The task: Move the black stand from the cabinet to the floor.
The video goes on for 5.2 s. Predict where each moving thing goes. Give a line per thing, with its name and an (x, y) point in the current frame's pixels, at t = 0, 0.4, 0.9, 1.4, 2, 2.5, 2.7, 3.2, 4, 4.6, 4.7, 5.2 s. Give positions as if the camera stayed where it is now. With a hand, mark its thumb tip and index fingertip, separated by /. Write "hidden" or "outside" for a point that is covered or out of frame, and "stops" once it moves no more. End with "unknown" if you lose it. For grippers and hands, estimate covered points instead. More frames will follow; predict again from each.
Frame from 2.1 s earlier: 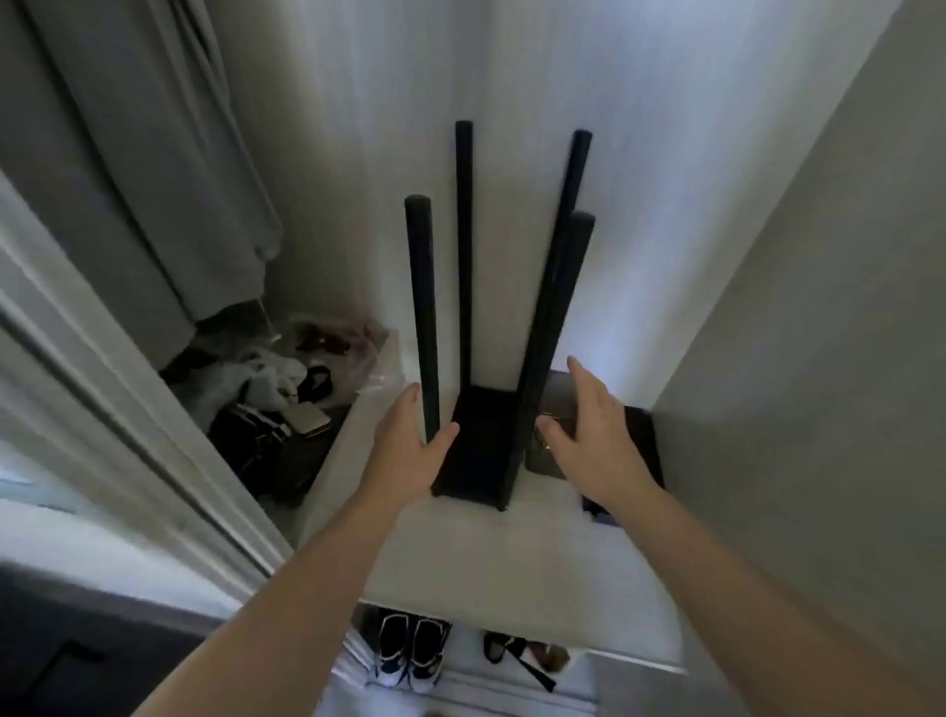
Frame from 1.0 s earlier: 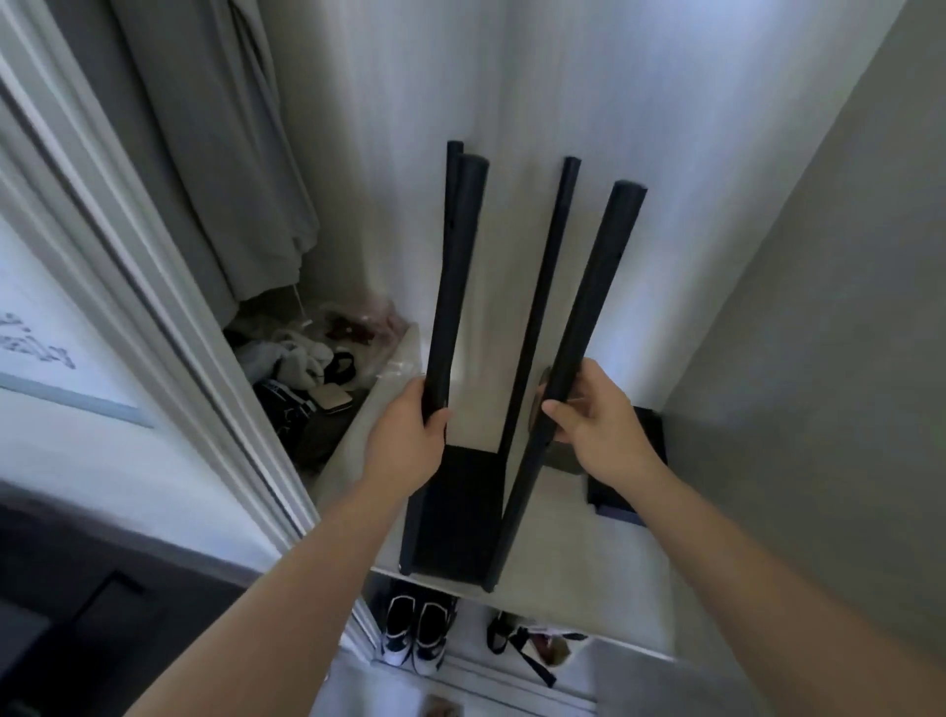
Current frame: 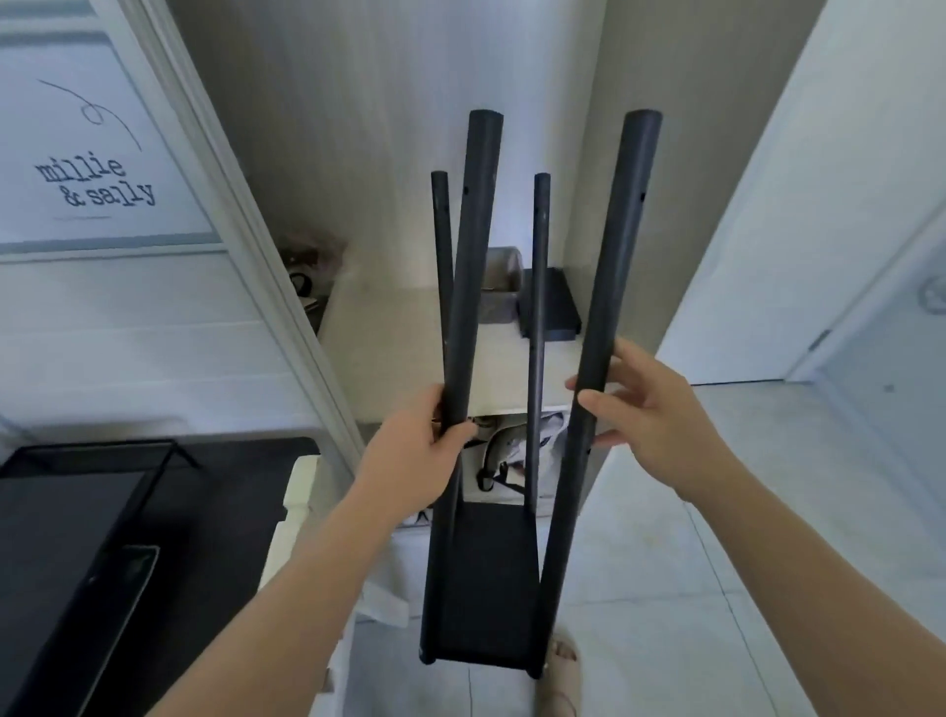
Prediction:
black four-pole stand: (488, 577) outside outside outside outside outside outside outside outside (891, 688) (899, 691) (754, 698)
left hand: (471, 420)/(464, 401) (596, 550)/(605, 520) outside/(926, 708) outside outside outside outside outside (883, 648)/(901, 656) (864, 660)/(868, 660) (864, 661)/(867, 654) (945, 692)/(928, 639)
right hand: (581, 391)/(576, 342) (749, 630)/(763, 573) outside outside outside outside outside outside outside outside outside outside

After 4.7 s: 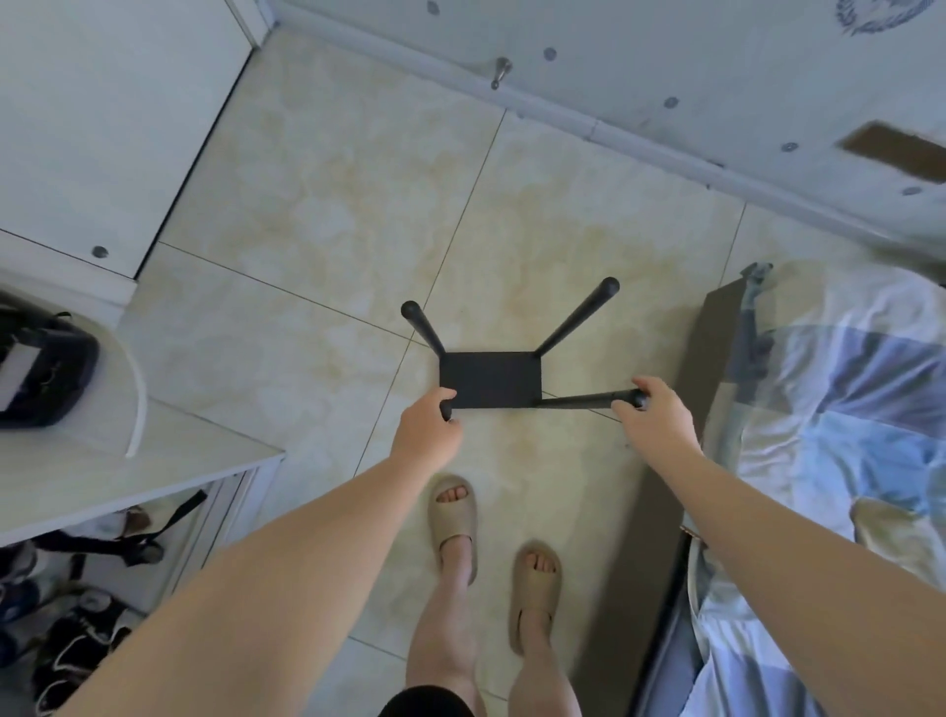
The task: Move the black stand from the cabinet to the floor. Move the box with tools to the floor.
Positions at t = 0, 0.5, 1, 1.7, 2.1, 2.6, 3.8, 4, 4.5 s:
left hand: (448, 417)/(451, 393) (444, 553)/(403, 486) outside outside outside outside outside outside outside
right hand: (621, 398)/(634, 374) (590, 519)/(600, 424) outside outside outside outside outside outside outside

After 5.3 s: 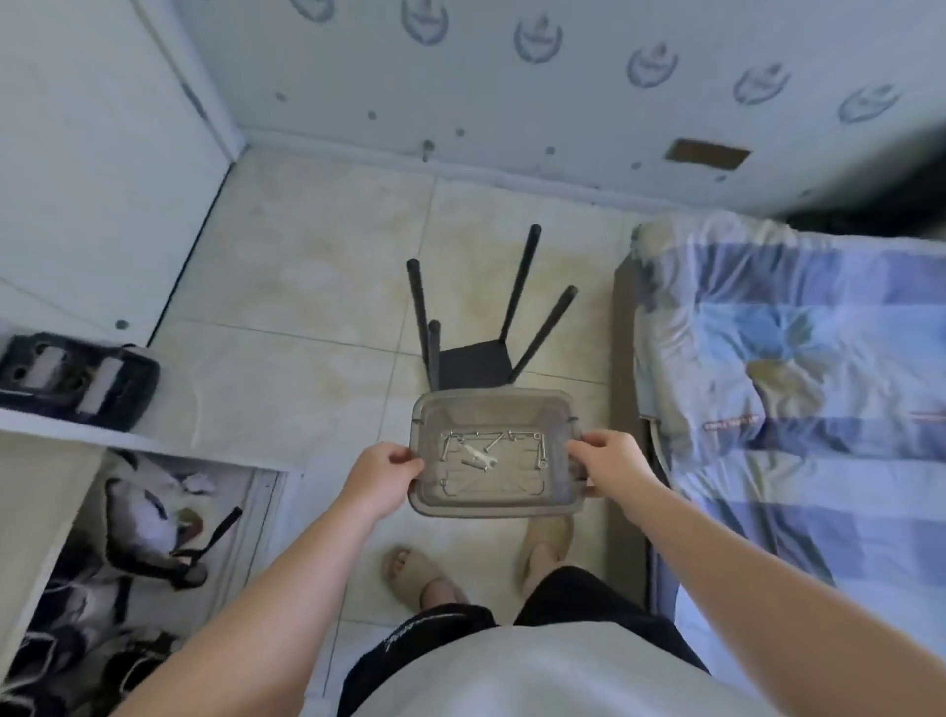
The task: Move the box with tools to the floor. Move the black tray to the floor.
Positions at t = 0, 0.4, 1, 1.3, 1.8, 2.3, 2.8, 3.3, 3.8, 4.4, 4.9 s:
translucent plastic box with tools: (495, 452) (595, 441) (571, 423) (554, 419) (556, 409) (546, 406) stops
left hand: (418, 465)/(419, 468) (530, 440)/(523, 448) (540, 427)/(538, 432) (529, 421)/(526, 425) (534, 420)/(516, 411) (576, 402)/(551, 381) (509, 366)/(464, 325) (110, 531)/(16, 506) outside outside outside
right hand: (566, 448)/(566, 453) (652, 445)/(658, 454) (605, 424)/(604, 429) (580, 424)/(582, 428) (581, 417)/(584, 414) (627, 393)/(633, 367) (581, 335)/(574, 270) (163, 489)/(103, 405) outside outside outside

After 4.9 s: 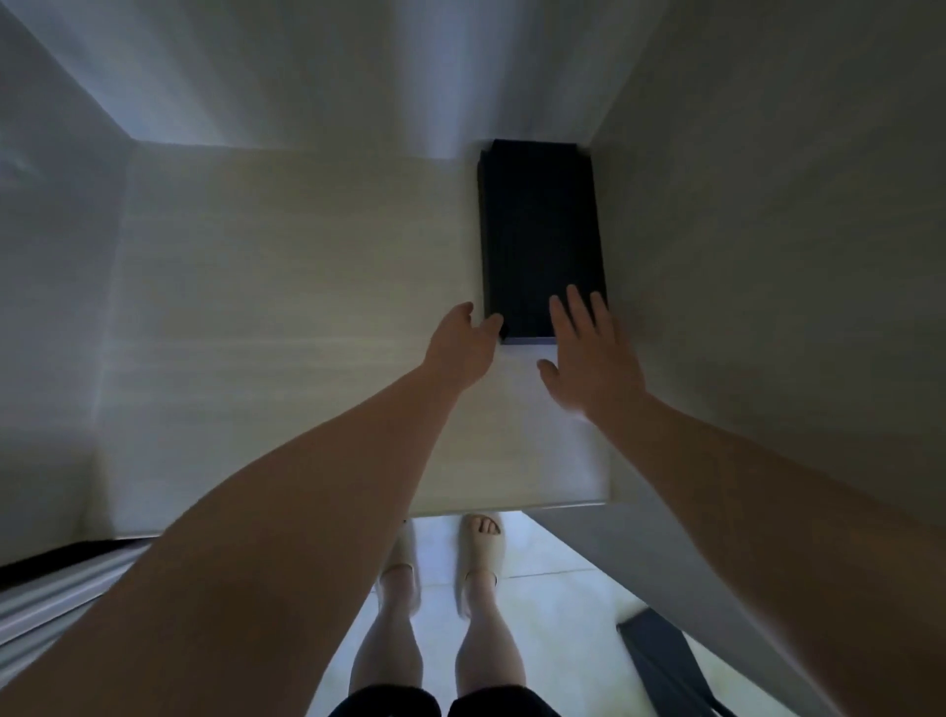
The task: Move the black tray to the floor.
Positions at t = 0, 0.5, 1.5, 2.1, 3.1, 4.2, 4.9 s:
black notched tray: (541, 237) (543, 238) (456, 391) outside outside (573, 648) (576, 678)
second black notched tray: hidden hidden (446, 578) hidden outside hidden hidden
left hand: (498, 313)/(465, 306) (510, 301)/(499, 299) (354, 522)/(379, 499) outside outside (557, 703)/(545, 692) outside/(558, 707)
right hand: (541, 354)/(560, 291) (543, 363)/(566, 301) (525, 472)/(526, 442) outside outside (595, 699)/(596, 680) outside/(630, 708)

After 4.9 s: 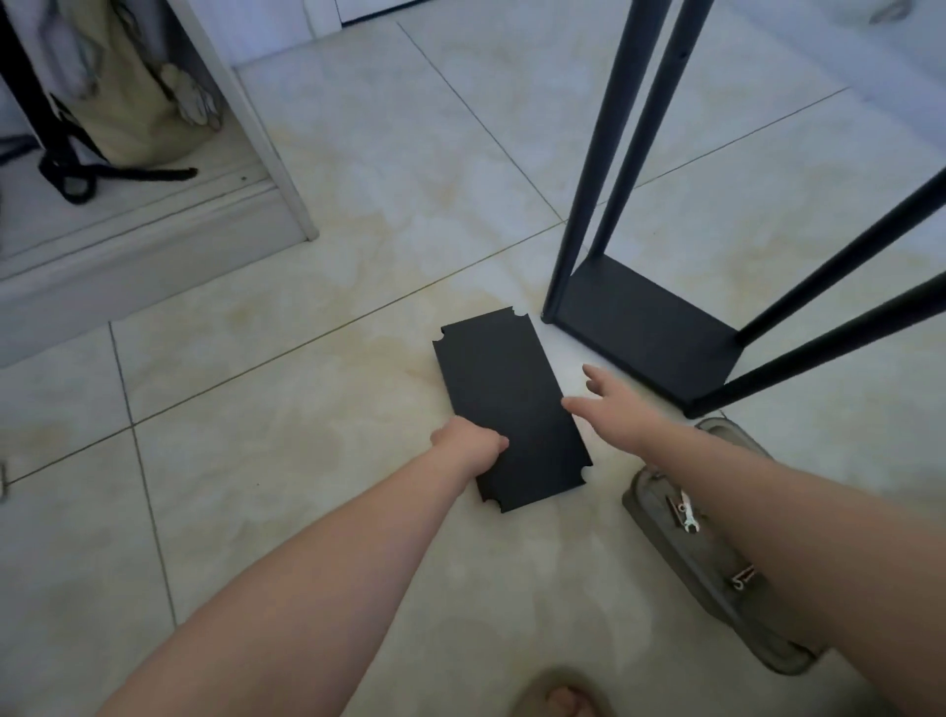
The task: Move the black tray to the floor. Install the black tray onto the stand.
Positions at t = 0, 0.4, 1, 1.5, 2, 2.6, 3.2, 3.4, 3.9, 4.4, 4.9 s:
black four-pole stand: (646, 331) (646, 331) (649, 327) (628, 254) (312, 319) (215, 569) (184, 531) (192, 546) (197, 546) (220, 525) (220, 525)
left hand: (507, 438)/(476, 435) (636, 152)/(554, 114) outside outside unknown
right hand: (563, 395)/(584, 362) (884, 270)/outside outside outside unknown

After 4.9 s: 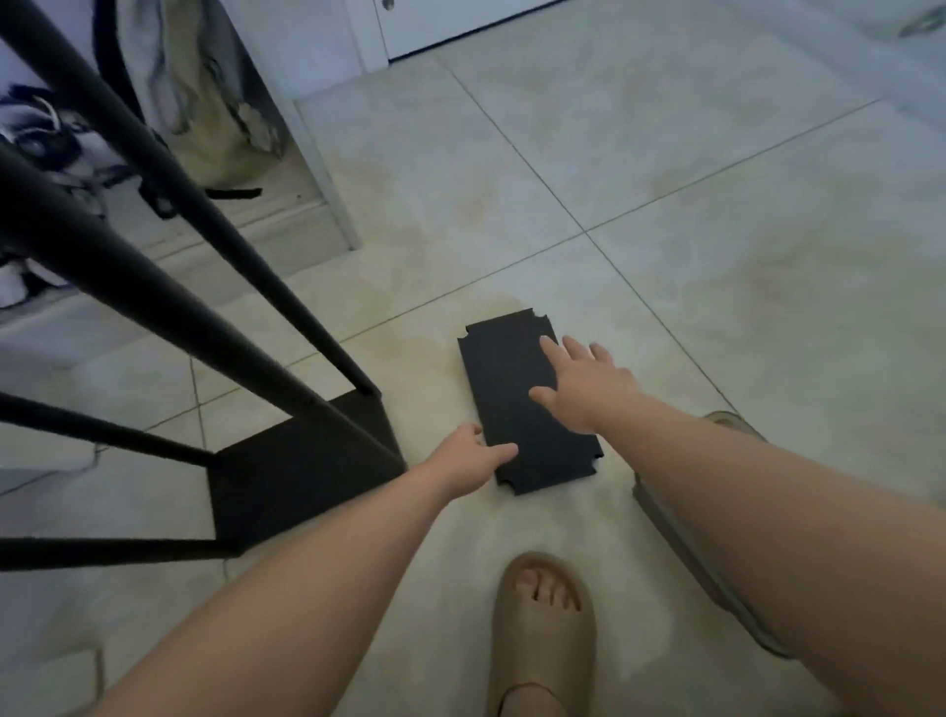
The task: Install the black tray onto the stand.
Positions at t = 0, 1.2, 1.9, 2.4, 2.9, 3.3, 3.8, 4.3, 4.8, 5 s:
black notched tray: (520, 402) (685, 213) hidden hidden hidden outside outside outside outside outside
left hand: (516, 442)/(480, 426) (603, 294)/(561, 241) unknown
right hand: (533, 383)/(546, 330) (815, 212)/(842, 174) unknown

